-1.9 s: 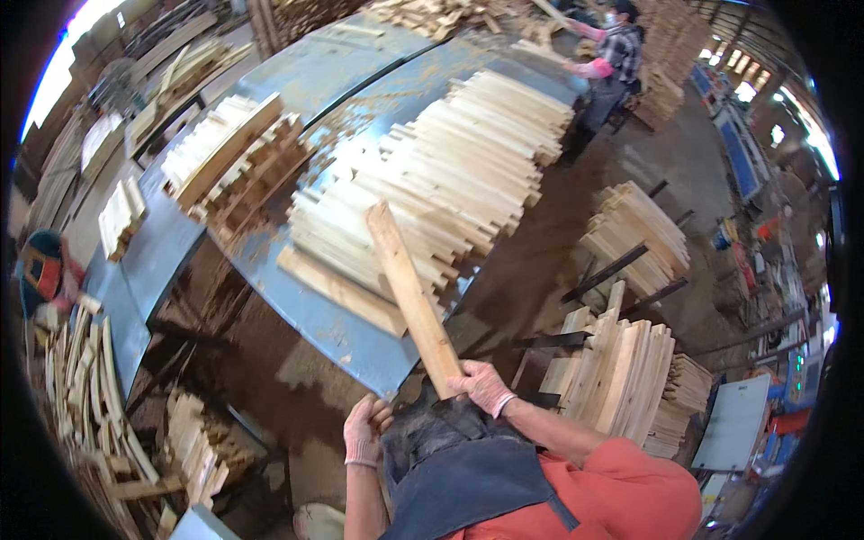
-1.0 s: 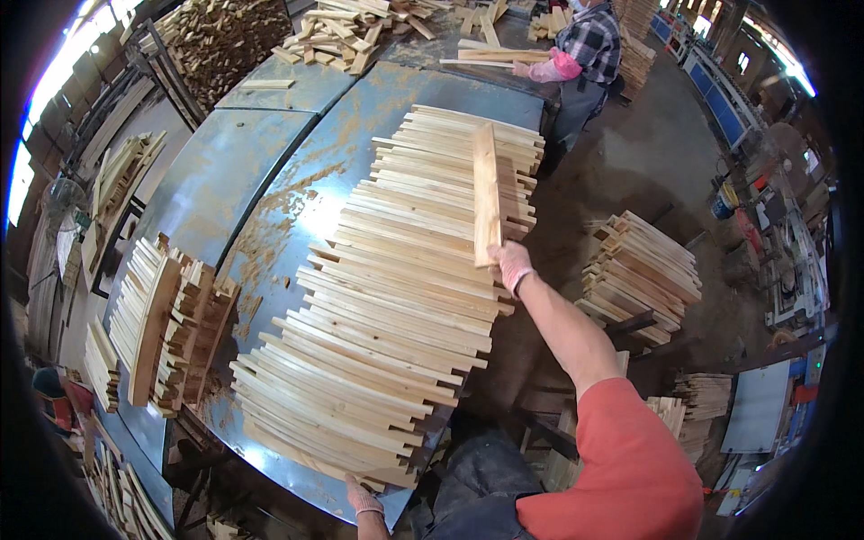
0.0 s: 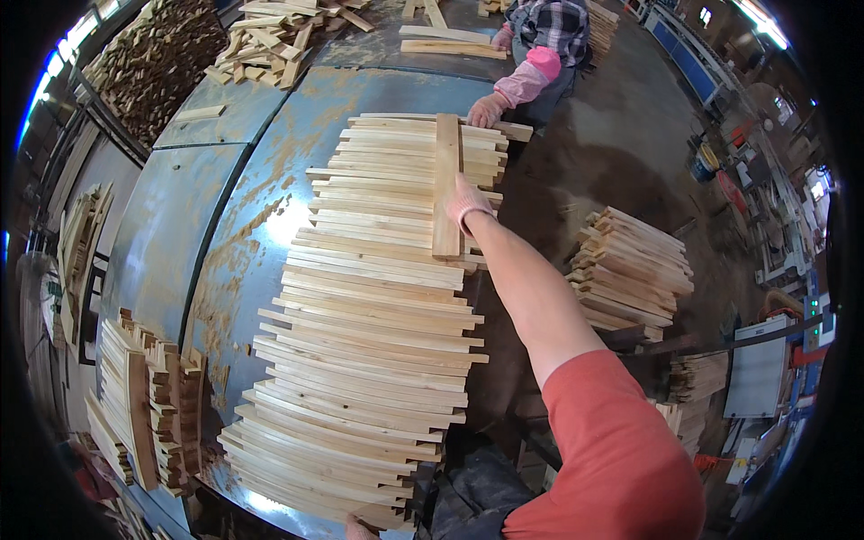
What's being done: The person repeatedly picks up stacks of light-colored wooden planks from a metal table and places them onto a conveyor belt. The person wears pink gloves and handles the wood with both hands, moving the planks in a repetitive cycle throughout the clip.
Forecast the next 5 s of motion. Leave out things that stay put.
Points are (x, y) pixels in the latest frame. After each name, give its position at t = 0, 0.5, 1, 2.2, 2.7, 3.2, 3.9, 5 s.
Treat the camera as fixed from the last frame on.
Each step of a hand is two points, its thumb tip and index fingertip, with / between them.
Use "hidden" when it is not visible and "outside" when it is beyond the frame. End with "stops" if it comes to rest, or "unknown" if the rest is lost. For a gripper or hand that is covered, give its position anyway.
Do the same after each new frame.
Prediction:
single wide pale wooden plank: (447, 185) (427, 237) (427, 237) hidden hidden hidden hidden hidden
bundle of pale wooden strips: (331, 452) (331, 452) (343, 451) (327, 457) (355, 473) outside outside hidden
small bunch of pale wooden strips: hidden hidden hidden (339, 440) (347, 460) outside hidden hidden
left hand: (353, 510)/(361, 508) (356, 515)/(361, 515) (366, 503)/(358, 500) (303, 510)/(297, 505) (334, 525)/(333, 514) outside unknown
right hand: (449, 207)/(450, 202) (434, 371)/(430, 359) (454, 424)/(464, 429) (330, 438)/(330, 411) (350, 462)/(345, 445) outside/(329, 539) unknown

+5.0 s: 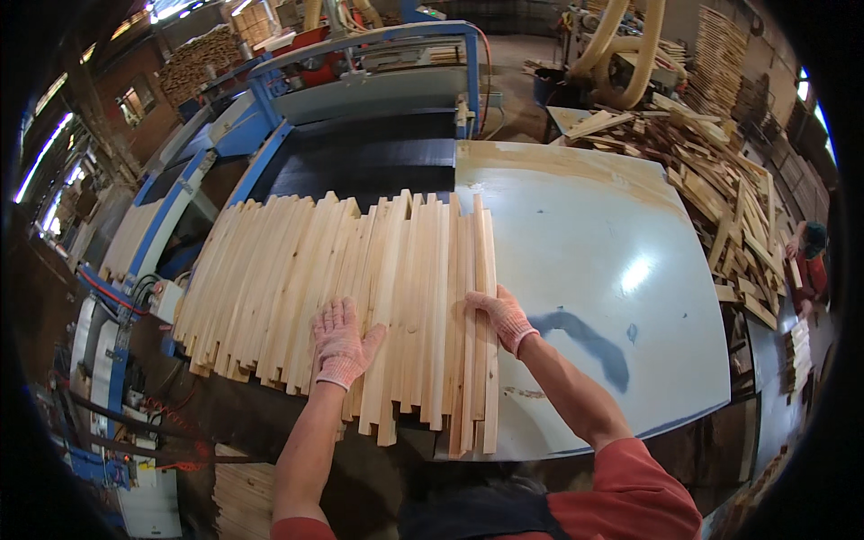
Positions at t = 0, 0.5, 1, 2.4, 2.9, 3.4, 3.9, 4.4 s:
bundle of pale wooden strips: (412, 317) (443, 313) (415, 303) (405, 156) stops
small bunch of pale wooden strips: (473, 321) (489, 325) (503, 326) (529, 318) (518, 322) (513, 322) (527, 331) (527, 331)
left hand: (380, 330)/(345, 298) (431, 359)/(424, 317) (433, 357)/(422, 316) (180, 300)/(158, 285) (165, 309)/(155, 293) (287, 459)/(289, 452) (328, 426)/(326, 428) (364, 423)/(358, 421)
right hand: (471, 292)/(477, 293) (445, 308)/(487, 277) (483, 308)/(525, 281) (514, 340)/(536, 311) (497, 330)/(525, 305) (499, 344)/(527, 319) (324, 449)/(333, 427) (445, 531)/(450, 533)

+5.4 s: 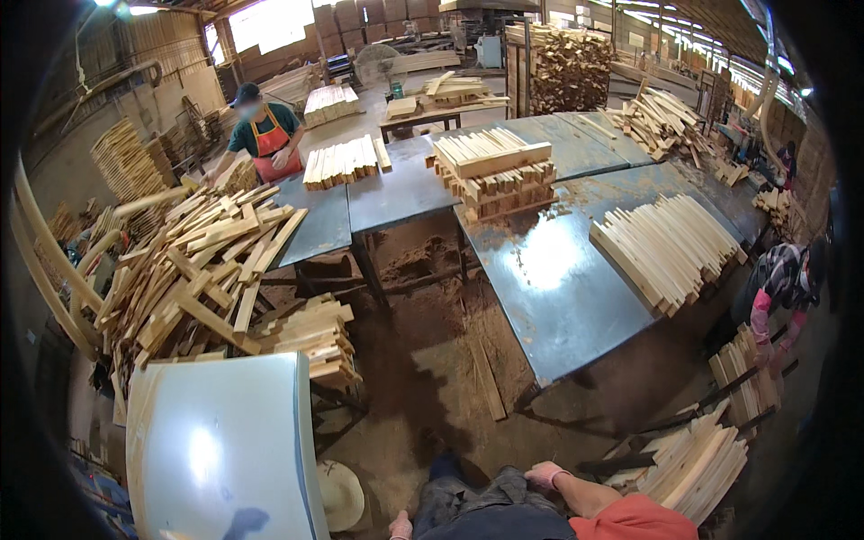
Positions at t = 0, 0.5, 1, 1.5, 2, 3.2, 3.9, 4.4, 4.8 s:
bundle of knotty pale wooden strips: (343, 162) (343, 162) (343, 162) (343, 162) (343, 162) (346, 168) (367, 191) (381, 220) (375, 226)
single wide orange-tinted plank: (382, 154) (382, 154) (382, 154) (382, 154) (382, 154) (346, 163) (368, 193) (374, 194) (367, 187)
left hand: (396, 510)/(396, 519) (381, 392)/(383, 404) (367, 375)/(367, 388) (365, 258)/(367, 262) (342, 210)/(343, 214) (329, 179)/(314, 186) (348, 218)/(334, 223) (351, 238)/(338, 242) (349, 242)/(338, 247)
right hand: (522, 487)/(524, 483) (510, 414)/(513, 419) (457, 302)/(464, 306) (407, 240)/(413, 247) (393, 188)/(405, 186) (368, 165)/(380, 164) (400, 197)/(413, 199) (388, 222)/(397, 212) (375, 214)/(383, 214)

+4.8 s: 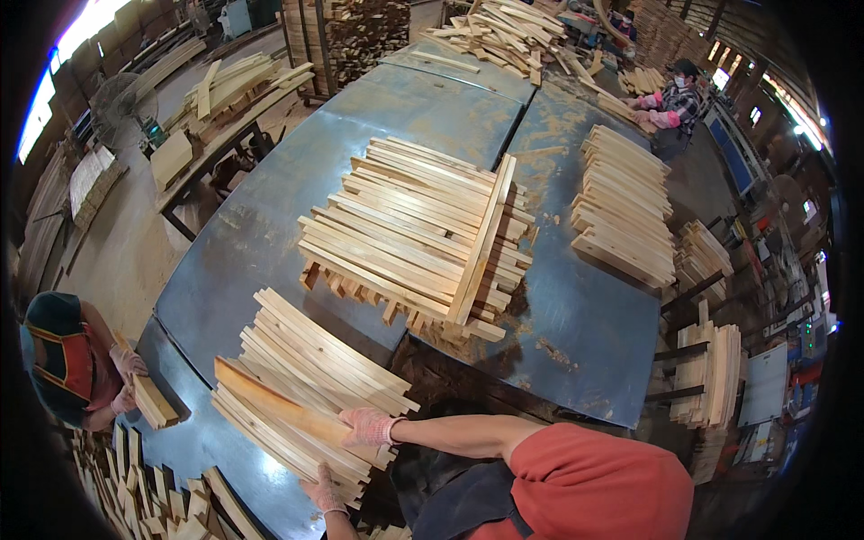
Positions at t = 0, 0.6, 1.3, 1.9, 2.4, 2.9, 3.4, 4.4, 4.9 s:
bundle of knotty pale wooden strips: (311, 398) (315, 389) (319, 392) (319, 397) (347, 412) (372, 489) outside outside outside
single wide orange-tinted plank: (290, 408) (518, 241) (490, 247) (490, 247) (490, 247) hidden hidden hidden hidden
left hand: (324, 462)/(309, 467) (326, 461)/(309, 465) (311, 465)/(298, 468) (293, 450)/(285, 454) (329, 469)/(324, 466) outside outside unknown
right hand: (349, 439)/(347, 417) (490, 322)/(503, 304) (462, 373)/(460, 356) (327, 338)/(347, 327) (343, 344)/(367, 343) (328, 428)/(346, 419) outside outside unknown

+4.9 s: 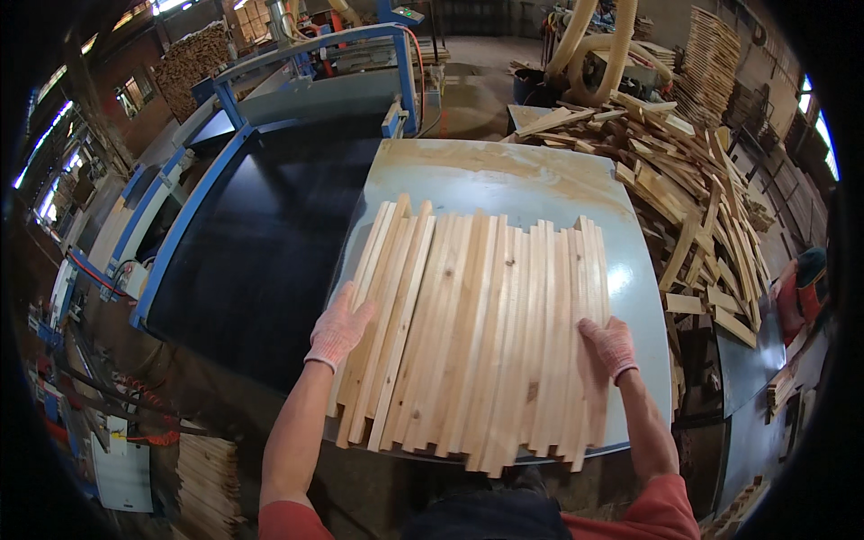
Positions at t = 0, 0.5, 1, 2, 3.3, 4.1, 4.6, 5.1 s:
small bunch of pale wooden strips: (381, 317) (235, 290) (161, 272) hidden hidden hidden hidden hidden
bundle of knotty pale wooden strips: (502, 337) (359, 315) (255, 289) (256, 263) hidden hidden hidden hidden
left hand: (375, 305)/(345, 278) (231, 284)/(219, 273) (182, 267)/(171, 261) (276, 520)/(286, 524) (242, 510)/(249, 513) (232, 506)/(243, 502) (234, 505)/(243, 502) (231, 498)/(239, 501)
right hand: (585, 322)/(596, 329) (369, 304)/(391, 297) (223, 278)/(255, 264) (374, 462)/(378, 461) (237, 461)/(242, 463) (225, 440)/(236, 440) (231, 454)/(235, 445) (216, 434)/(219, 428)

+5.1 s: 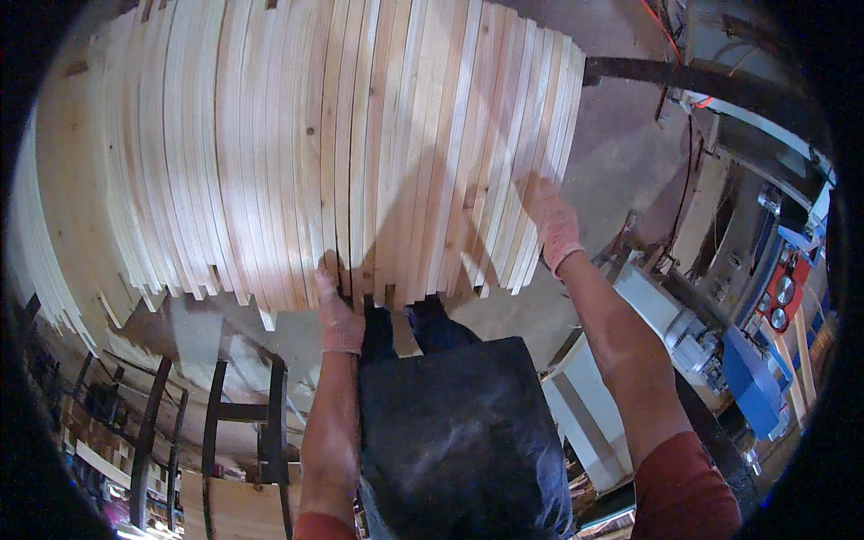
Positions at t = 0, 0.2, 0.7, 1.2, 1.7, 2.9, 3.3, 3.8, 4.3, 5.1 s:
bundle of pinkish pale wooden strips: (445, 151) (456, 149) (462, 152) (465, 154) (461, 165) (488, 149) (492, 150) (489, 152) (479, 151) (487, 154)
left hand: (342, 279)/(328, 258) (301, 283)/(335, 261) (305, 277)/(341, 260) (359, 277)/(355, 269) (357, 288)/(358, 271) (298, 219)/(329, 232) (306, 219)/(325, 232) (313, 181)/(330, 202) (353, 138)/(343, 169) (353, 149)/(350, 152)
right hand: (535, 196)/(539, 181) (556, 195)/(549, 197) (535, 209)/(540, 194) (526, 262)/(518, 266) (540, 259)/(530, 251) (595, 283)/(569, 271) (605, 244)/(569, 246) (604, 219)/(568, 238) (595, 206)/(554, 218) (588, 212)/(561, 219)

